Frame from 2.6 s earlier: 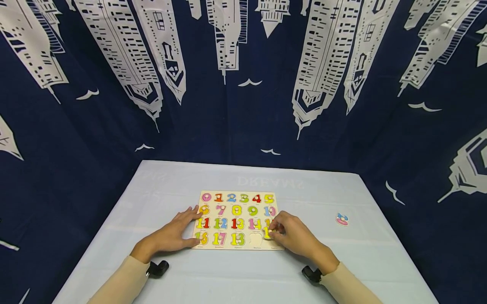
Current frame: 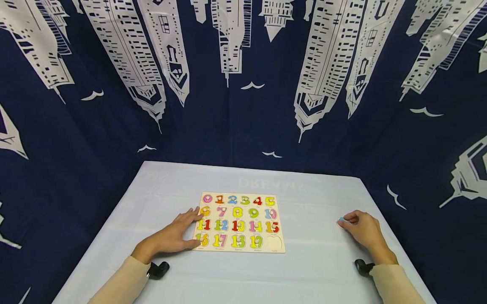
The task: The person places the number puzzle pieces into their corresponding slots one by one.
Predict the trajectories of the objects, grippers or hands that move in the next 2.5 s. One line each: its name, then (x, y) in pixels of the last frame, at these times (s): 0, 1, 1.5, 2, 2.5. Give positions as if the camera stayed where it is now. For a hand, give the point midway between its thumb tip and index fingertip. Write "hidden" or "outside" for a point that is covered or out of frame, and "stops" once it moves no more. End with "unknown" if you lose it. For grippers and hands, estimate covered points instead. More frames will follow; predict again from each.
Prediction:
blue and pink number 20 puzzle piece: (342, 222) (317, 221) (287, 233) (275, 242) (274, 242)
right hand: (347, 221) (324, 222) (293, 234) (280, 242) (279, 243)

